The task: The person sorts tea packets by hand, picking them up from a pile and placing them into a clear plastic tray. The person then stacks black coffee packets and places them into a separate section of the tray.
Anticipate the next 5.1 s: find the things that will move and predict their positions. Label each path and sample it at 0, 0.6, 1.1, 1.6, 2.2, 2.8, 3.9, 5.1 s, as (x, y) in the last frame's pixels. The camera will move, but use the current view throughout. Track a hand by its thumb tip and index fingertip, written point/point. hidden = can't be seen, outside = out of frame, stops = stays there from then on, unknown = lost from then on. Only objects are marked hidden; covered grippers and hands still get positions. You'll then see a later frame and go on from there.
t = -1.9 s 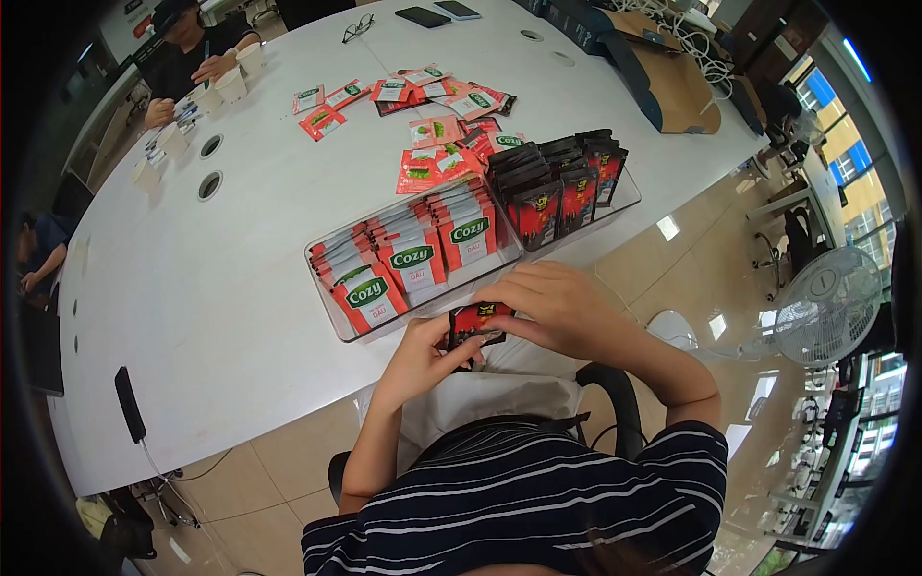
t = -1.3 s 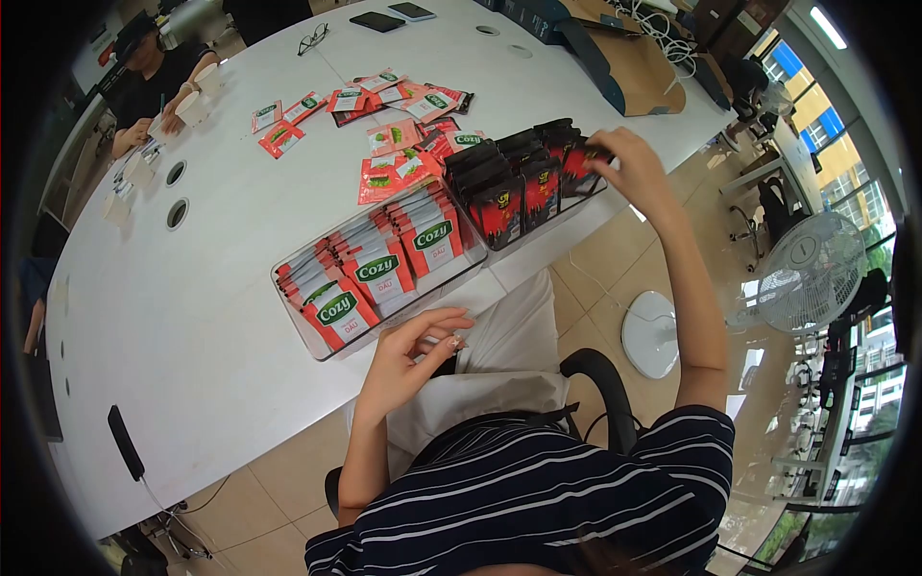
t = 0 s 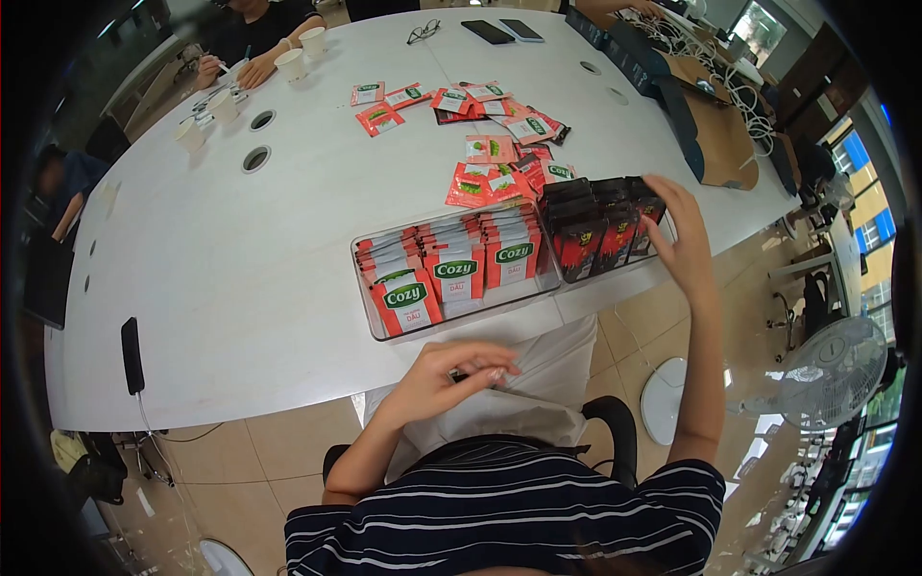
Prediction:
red Cozy tea packet: (470, 184) (470, 184) (472, 188) (470, 185) (440, 176) (422, 172) stops
left hand: (496, 375)/(513, 354) (386, 191)/(402, 184) (472, 209)/(491, 181) (475, 205)/(488, 179) (450, 173)/(453, 145) (460, 195)/(483, 134) (488, 165)/(514, 150) (376, 224)/(383, 218)
right hand: (650, 223)/(653, 177) (537, 292)/(535, 276) (539, 293)/(534, 276) (539, 292)/(535, 276) (541, 292)/(536, 277) (541, 294)/(536, 277) (542, 294)/(536, 276) (461, 278)/(487, 200)

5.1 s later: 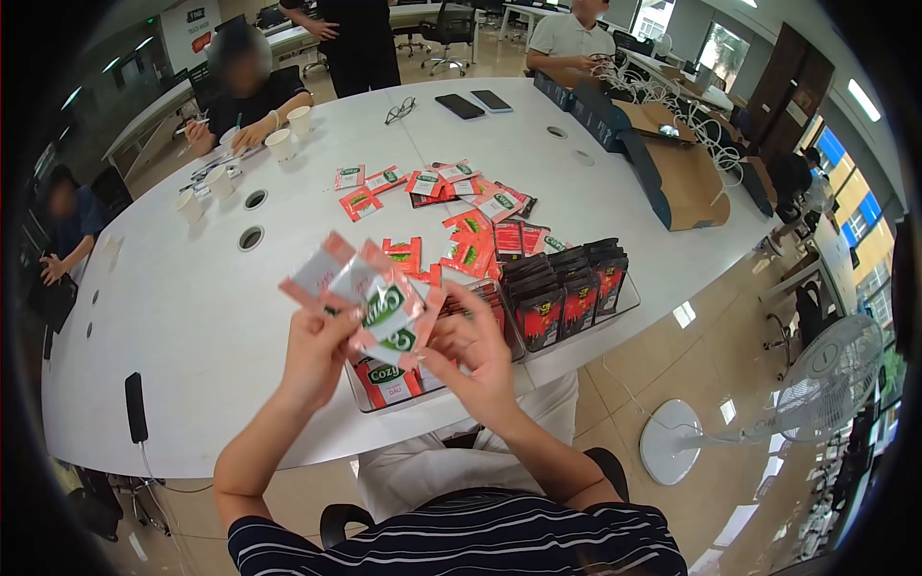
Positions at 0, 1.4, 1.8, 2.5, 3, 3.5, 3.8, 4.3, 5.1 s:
pink Cozy tea packet: (389, 302) (409, 357) (385, 381) (379, 372) stops
pink Cozy tea packet: (360, 295) (285, 371) (287, 371) (298, 369) (303, 371) (338, 330) (453, 351) (464, 362) (459, 360)
pink Cozy tea packet: (324, 276) (257, 384) (259, 382) (269, 377) (274, 378) (280, 380) (286, 375) (287, 377) (293, 369)
left hand: (353, 313)/(360, 308) (289, 386)/(288, 379) (290, 386)/(291, 378) (298, 386)/(301, 378) (301, 385)/(304, 377) (283, 391)/(288, 369) (288, 388)/(274, 368) (294, 385)/(278, 371) (303, 385)/(278, 372)
right hand: (424, 358)/(444, 290) (407, 361)/(381, 323) (388, 381)/(343, 346) (383, 376)/(342, 313) (372, 372)/(339, 326) (388, 319)/(393, 306) (483, 317)/(480, 308) (479, 354)/(442, 304) (470, 346)/(429, 294)

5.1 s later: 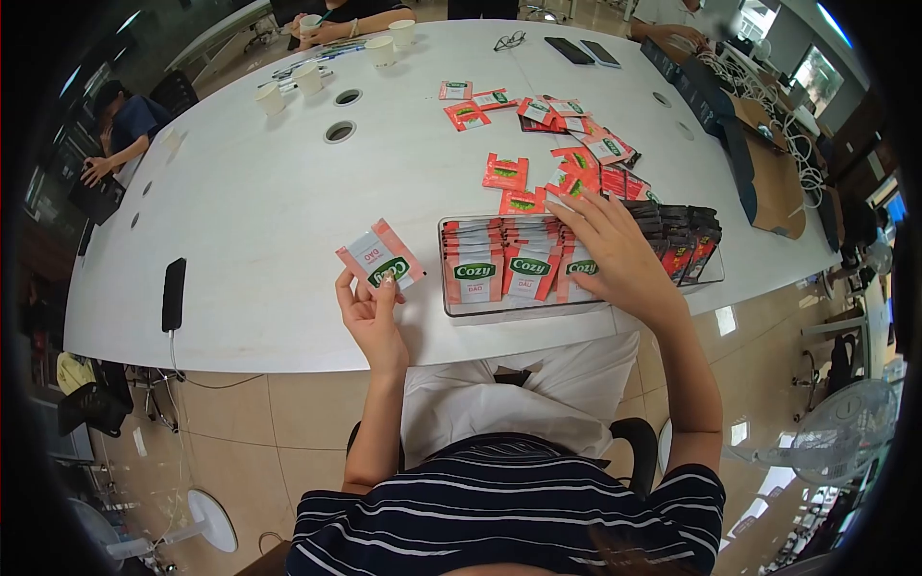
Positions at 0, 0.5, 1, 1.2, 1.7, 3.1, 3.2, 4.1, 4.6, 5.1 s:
pink Cozy tea packet: (380, 259) (401, 307) (563, 251) (531, 280) stops
left hand: (388, 278)/(361, 261) (413, 298)/(389, 296) (444, 292)/(437, 277) (444, 293)/(440, 277) (445, 294)/(444, 281) (446, 294)/(444, 281) (445, 294)/(444, 281) (469, 199)/(474, 183) (517, 211)/(543, 180) (552, 185)/(587, 180)
right hand: (579, 270)/(557, 205) (443, 294)/(442, 277) (574, 247)/(574, 233) (536, 291)/(532, 271) (536, 290)/(508, 205) (488, 327)/(480, 293) (501, 325)/(489, 290) (699, 270)/(690, 260) stops

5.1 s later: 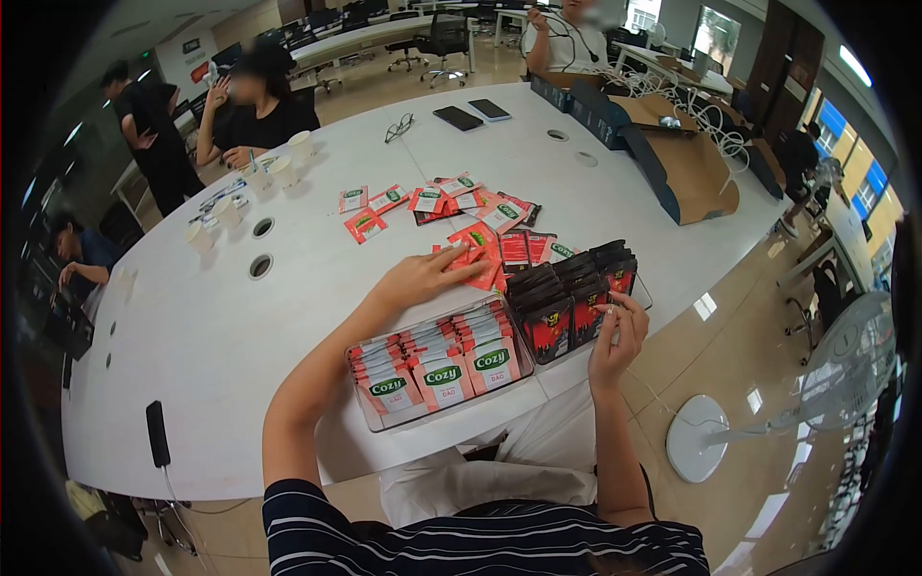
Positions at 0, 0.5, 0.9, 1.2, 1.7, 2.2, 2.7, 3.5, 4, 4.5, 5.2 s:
red Cozy tea packet: (413, 266) (418, 252) (422, 241) (316, 242) (257, 338) (359, 255) (418, 248) stops
red Cozy tea packet: hidden hidden hidden (331, 272) (281, 360) (336, 257) (328, 233) (442, 371) (390, 397) (391, 401) (397, 402)
red Cozy tea packet: hidden hidden hidden (341, 282) (289, 371) (352, 287) (340, 268) (338, 447) (311, 415) (336, 415) (433, 365)
red Cozy tea packet: hidden hidden hidden (348, 294) (303, 382) (356, 300) (340, 283) hidden hidden (354, 444) (338, 412)
left hand: (448, 276)/(479, 261) (462, 275)/(472, 253) (412, 256)/(415, 229) (305, 271)/(315, 265) (257, 368)/(269, 358) (335, 273)/(339, 273) (321, 252)/(326, 253) (307, 422)/(311, 411) (288, 410)/(291, 399) (304, 410)/(297, 398) (322, 416)/(293, 401)
right hand: (610, 310)/(602, 309) (612, 311)/(603, 311) (610, 312)/(602, 310) (614, 313)/(605, 309) (443, 371)/(436, 368) (542, 369)/(532, 367) (582, 370)/(572, 369) (442, 396)/(454, 383) (392, 405)/(355, 384) (389, 397)/(347, 363) (447, 370)/(443, 349)

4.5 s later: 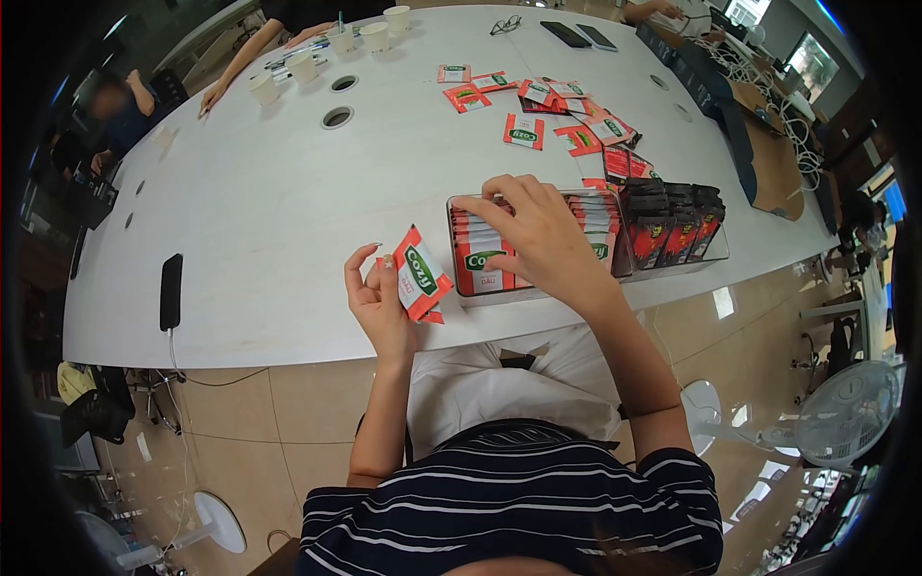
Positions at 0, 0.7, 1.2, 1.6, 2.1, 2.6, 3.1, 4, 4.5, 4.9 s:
red Cozy tea packet: (418, 272) (558, 233) (544, 262) stops
red Cozy tea packet: (428, 311) (420, 269) (428, 267) (451, 292) (597, 257) stops
left hand: (382, 260)/(374, 246) (402, 270)/(370, 247) (424, 277)/(397, 257) (443, 301)/(413, 284) (434, 283)/(419, 268) (417, 272)/(415, 263) (427, 275)/(423, 264) (467, 285)/(439, 240) (463, 153)/(464, 147) (501, 119)/(502, 107)
right hand: (493, 259)/(467, 206) (574, 241)/(578, 217) (548, 261)/(553, 238) (477, 297)/(479, 270) (618, 257)/(615, 236) (555, 323)/(557, 283) (569, 305)/(567, 268) (612, 263)/(624, 246) (620, 261)/(622, 251) (621, 260)/(624, 251)

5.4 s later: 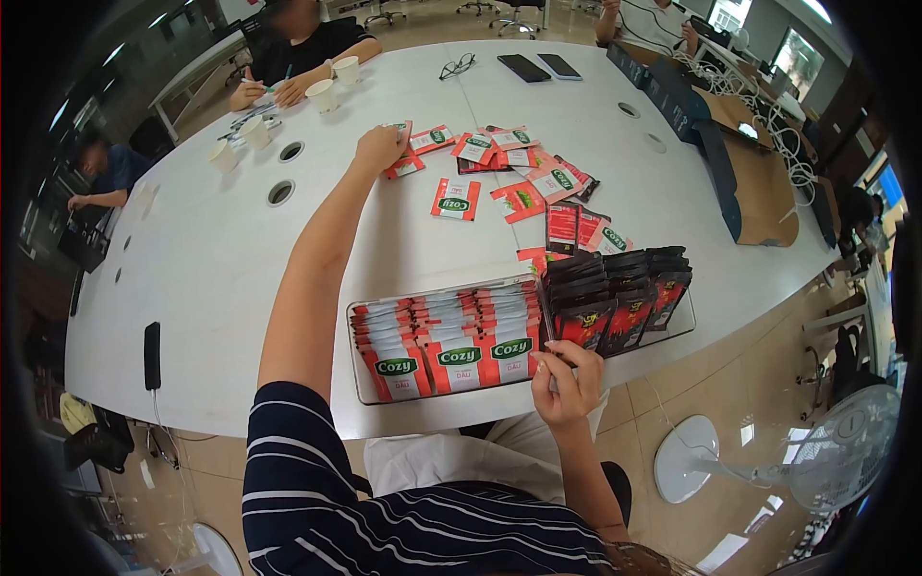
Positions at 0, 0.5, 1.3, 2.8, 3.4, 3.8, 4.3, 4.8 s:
bunch of pink tea packets: (399, 132) (502, 127) (571, 178) (294, 408) (330, 446) (328, 467) (317, 445) (326, 415)
left hand: (404, 138)/(392, 139) (488, 132)/(496, 120) (558, 189)/(560, 180) (305, 399)/(296, 377) (343, 407)/(316, 396) (345, 419)/(320, 411) (337, 408)/(314, 388) (333, 390)/(329, 372)
right hand: (541, 362)/(543, 353) (541, 363)/(542, 354) (541, 365)/(545, 357) (545, 366)/(548, 357) (586, 350)/(615, 330) (577, 343)/(605, 323) (388, 490)/(392, 475) (708, 335)/(723, 321)

